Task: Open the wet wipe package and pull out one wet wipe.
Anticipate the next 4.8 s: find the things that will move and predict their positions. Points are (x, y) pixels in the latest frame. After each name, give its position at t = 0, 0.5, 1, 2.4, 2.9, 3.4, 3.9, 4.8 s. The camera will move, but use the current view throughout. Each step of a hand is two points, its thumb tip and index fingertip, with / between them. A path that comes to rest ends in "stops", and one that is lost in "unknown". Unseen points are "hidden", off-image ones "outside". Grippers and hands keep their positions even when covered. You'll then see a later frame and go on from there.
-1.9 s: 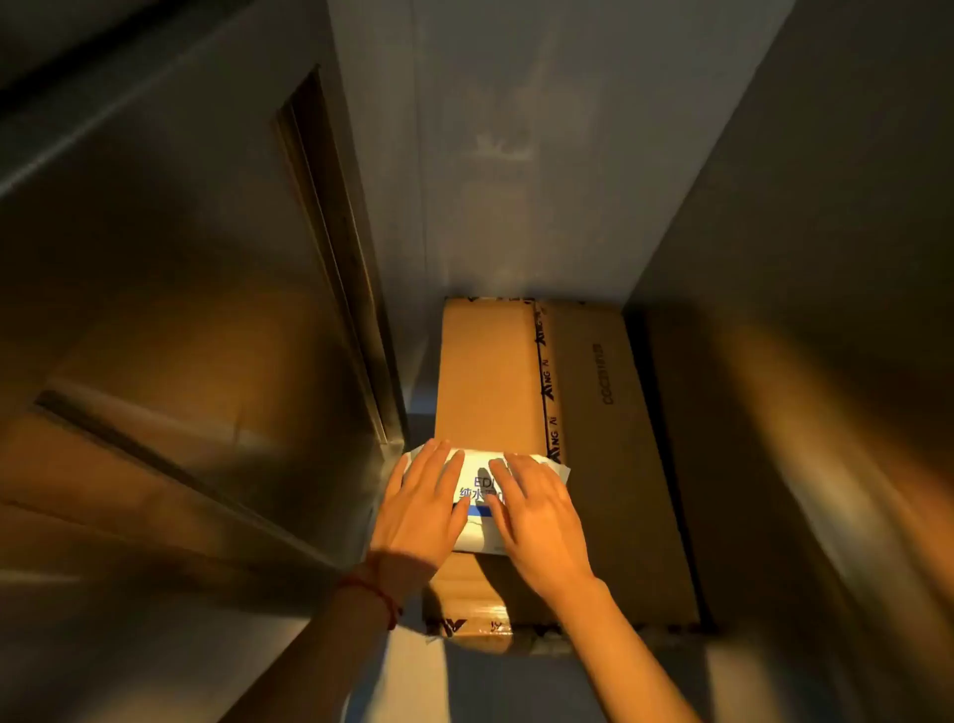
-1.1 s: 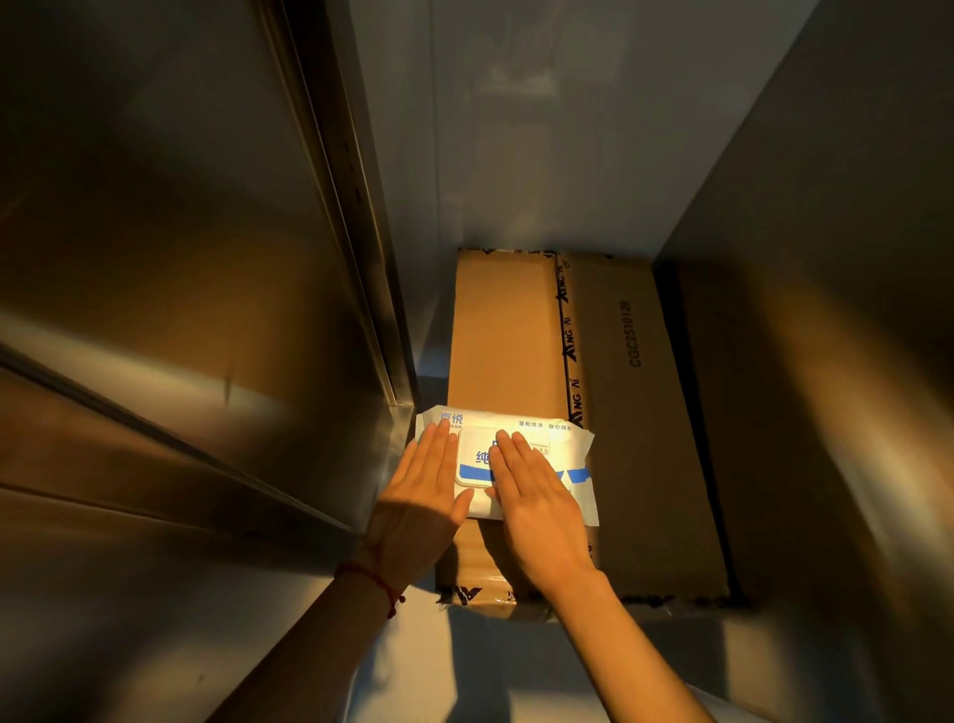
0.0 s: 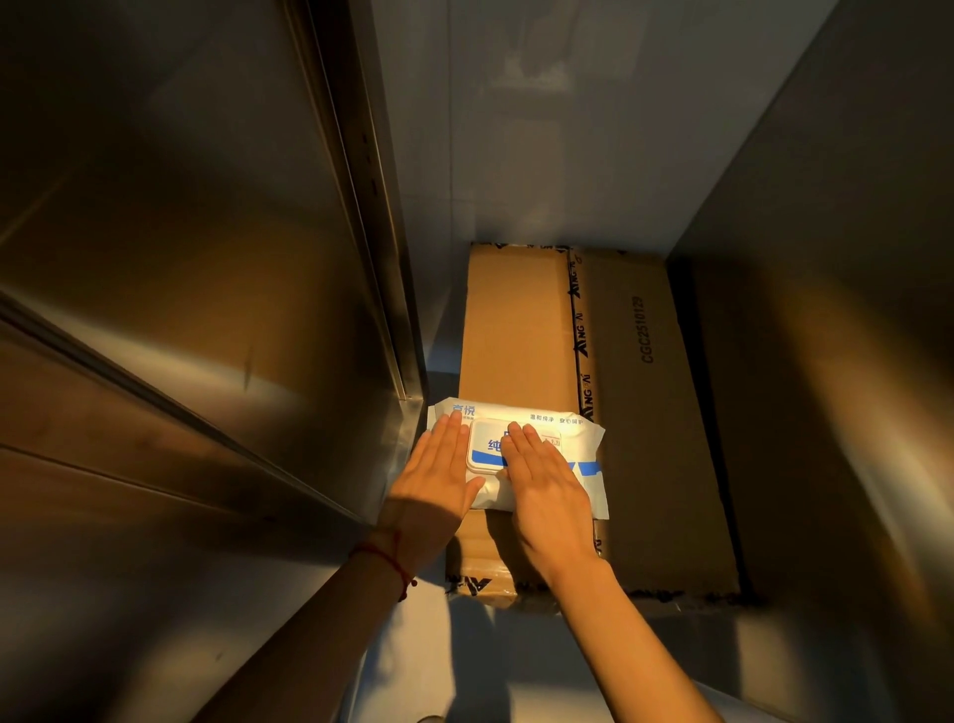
left hand: (484, 467)/(462, 403) (468, 515)/(456, 452) (469, 490)/(455, 439) (483, 493)/(463, 432) (504, 473)/(477, 422) (495, 490)/(480, 420) (500, 459)/(487, 402) (496, 455)/(483, 398)
right hand: (498, 479)/(503, 417) (501, 526)/(503, 456) (498, 530)/(494, 463) (479, 434)/(500, 385) (484, 430)/(500, 383) (486, 447)/(497, 406) (481, 455)/(489, 413) (483, 477)/(504, 425)

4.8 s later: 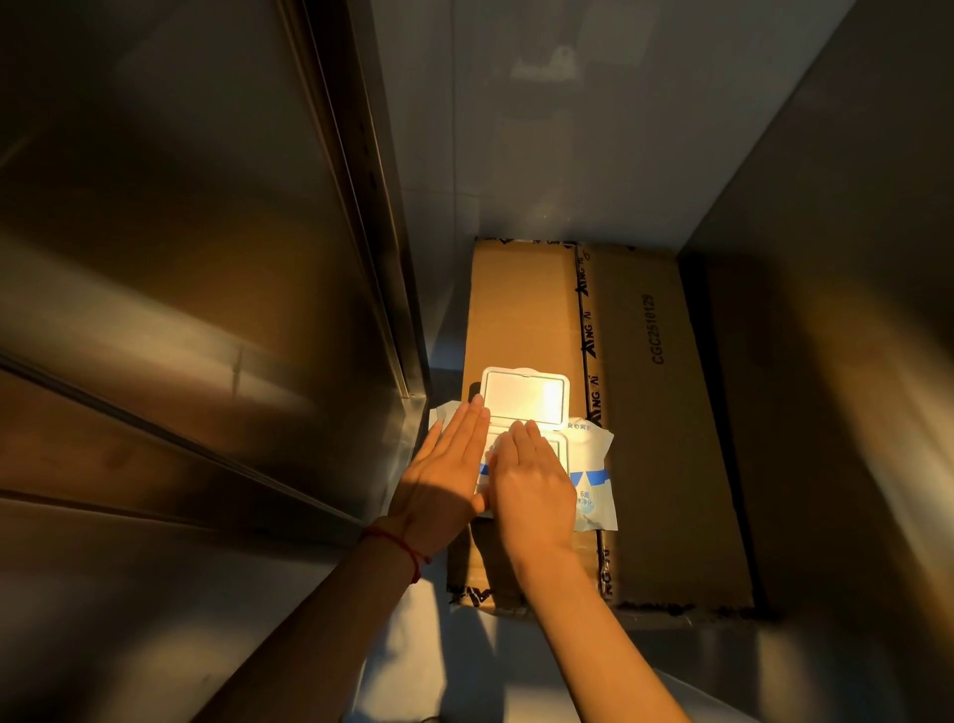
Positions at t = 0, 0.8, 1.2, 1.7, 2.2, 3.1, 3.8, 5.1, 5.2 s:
left hand: (499, 462)/(487, 402) (512, 479)/(482, 404) (510, 482)/(484, 407) (515, 479)/(483, 398) (516, 481)/(483, 400) (514, 480)/(484, 397) (511, 470)/(484, 389) stops
right hand: (486, 484)/(508, 430) (530, 537)/(542, 464) (558, 518)/(562, 459) (597, 513)/(598, 464) (592, 501)/(599, 461) (574, 518)/(572, 462) (548, 521)/(528, 446) (503, 479)/(503, 416) (499, 475)/(502, 420)

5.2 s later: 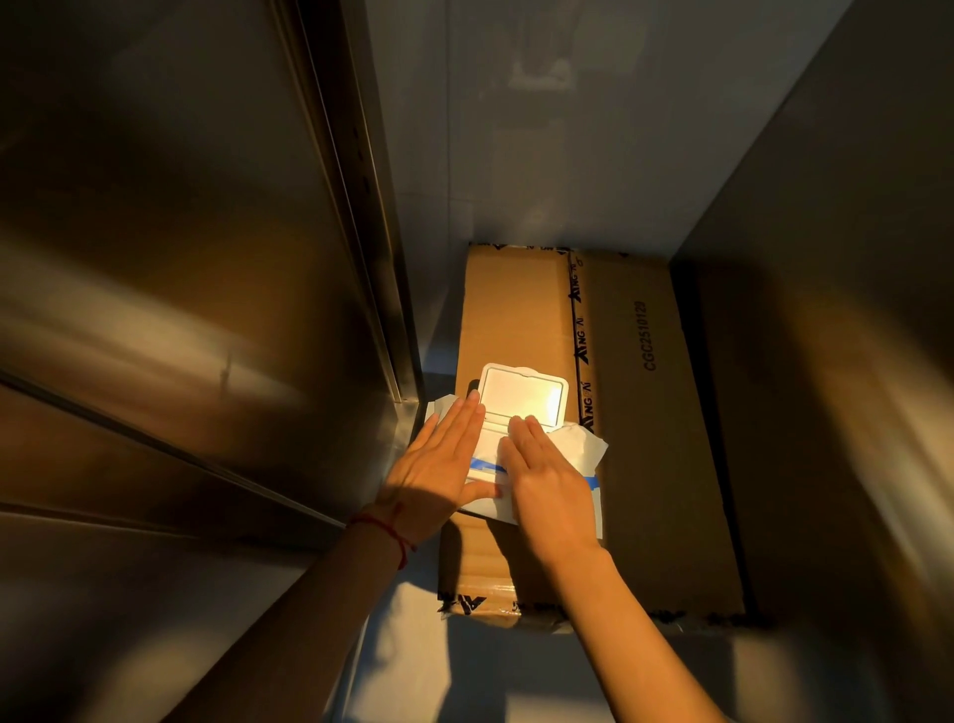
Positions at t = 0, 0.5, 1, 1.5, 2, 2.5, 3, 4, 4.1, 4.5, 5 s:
right hand: (491, 481)/(494, 426) (495, 484)/(493, 439) (499, 484)/(499, 436) (493, 480)/(495, 440) (498, 482)/(504, 420) (505, 474)/(493, 422) (510, 472)/(500, 423) (500, 479)/(498, 426) (498, 478)/(496, 421) (504, 477)/(495, 420) (505, 475)/(497, 420)

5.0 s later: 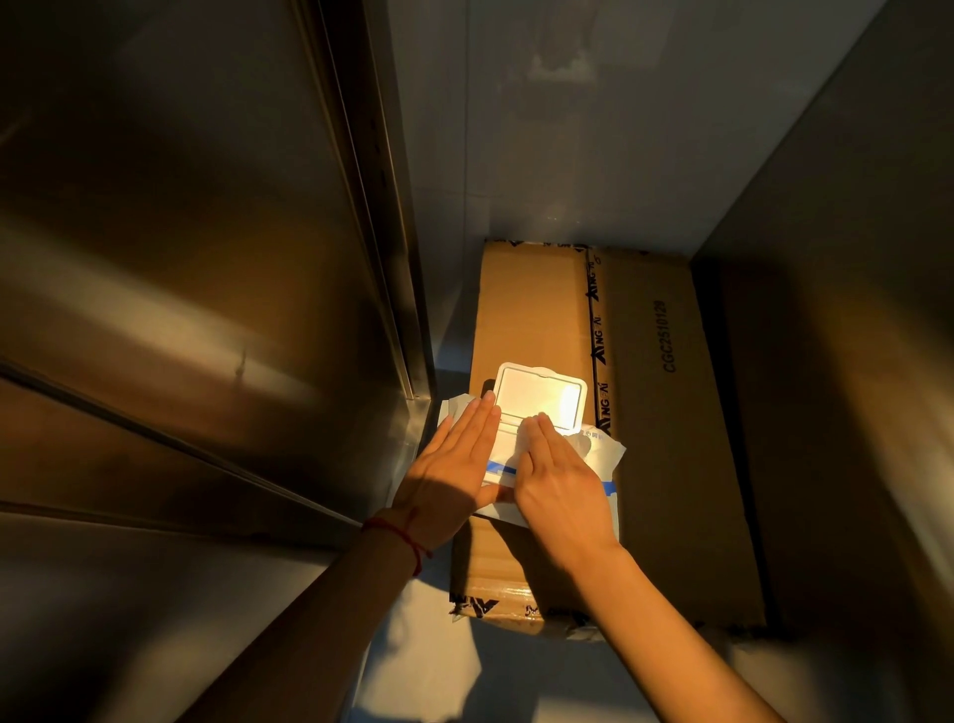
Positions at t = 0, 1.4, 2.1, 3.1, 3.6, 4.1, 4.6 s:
left hand: (516, 472)/(503, 406) (519, 478)/(502, 406) (502, 514)/(491, 431) (519, 477)/(502, 405) (515, 474)/(501, 400) (516, 471)/(502, 399) (505, 485)/(496, 406)
right hand: (521, 477)/(513, 421) (530, 536)/(537, 466) (538, 555)/(545, 479) (506, 471)/(510, 415) (519, 534)/(527, 466) (538, 541)/(536, 465) (527, 543)/(533, 467)

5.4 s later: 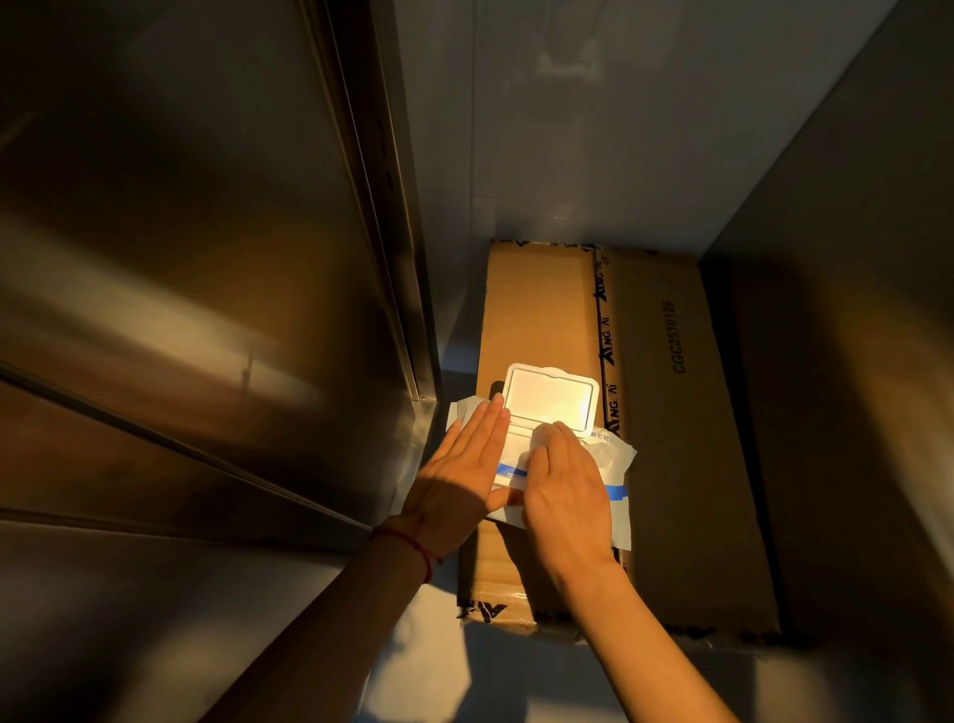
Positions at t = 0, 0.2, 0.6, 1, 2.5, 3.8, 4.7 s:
right hand: (521, 534)/(538, 468) (522, 535)/(538, 470) (528, 541)/(540, 474) (537, 512)/(548, 450) (538, 495)/(560, 457) (531, 471)/(541, 455) (525, 485)/(548, 460)

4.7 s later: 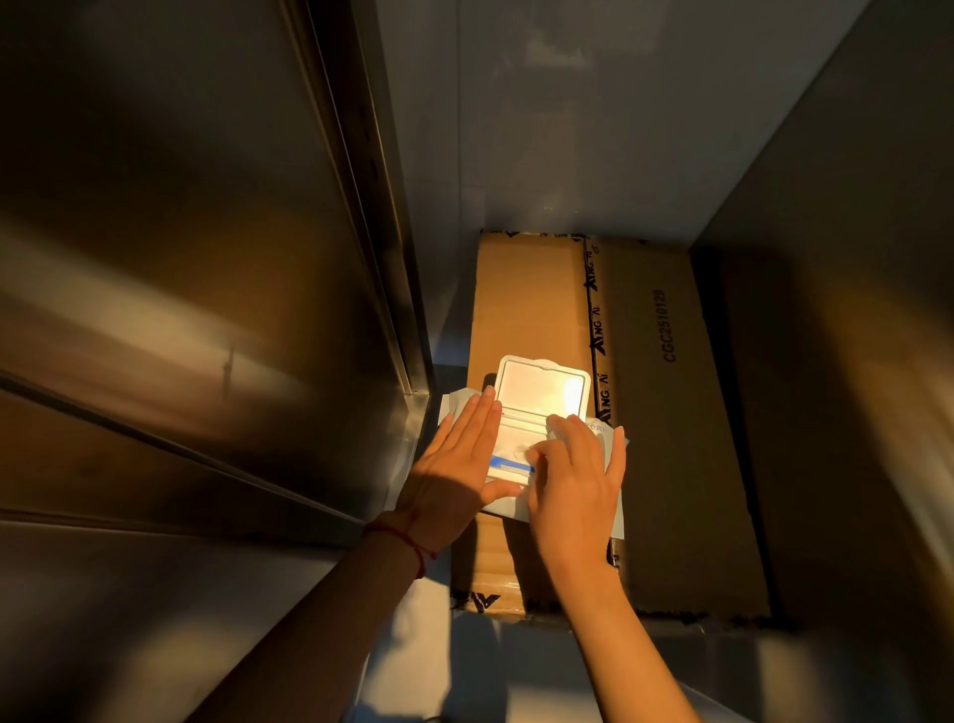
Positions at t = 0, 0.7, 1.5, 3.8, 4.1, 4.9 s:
white and blue wet wipe package: (529, 461) (529, 461) (530, 461) (535, 460) (542, 470) (599, 549)
white wet wipe: hidden hidden (522, 454) (525, 455) (533, 453) (590, 488)
left hand: (511, 490)/(493, 412) (520, 468)/(495, 395) (521, 467)/(496, 396) (514, 475)/(484, 407) (533, 468)/(513, 382) (552, 476)/(553, 385)
right hand: (517, 475)/(539, 450) (524, 469)/(540, 453) (519, 470)/(522, 452) (547, 452)/(545, 425) (544, 468)/(558, 431) (651, 535)/(638, 463)

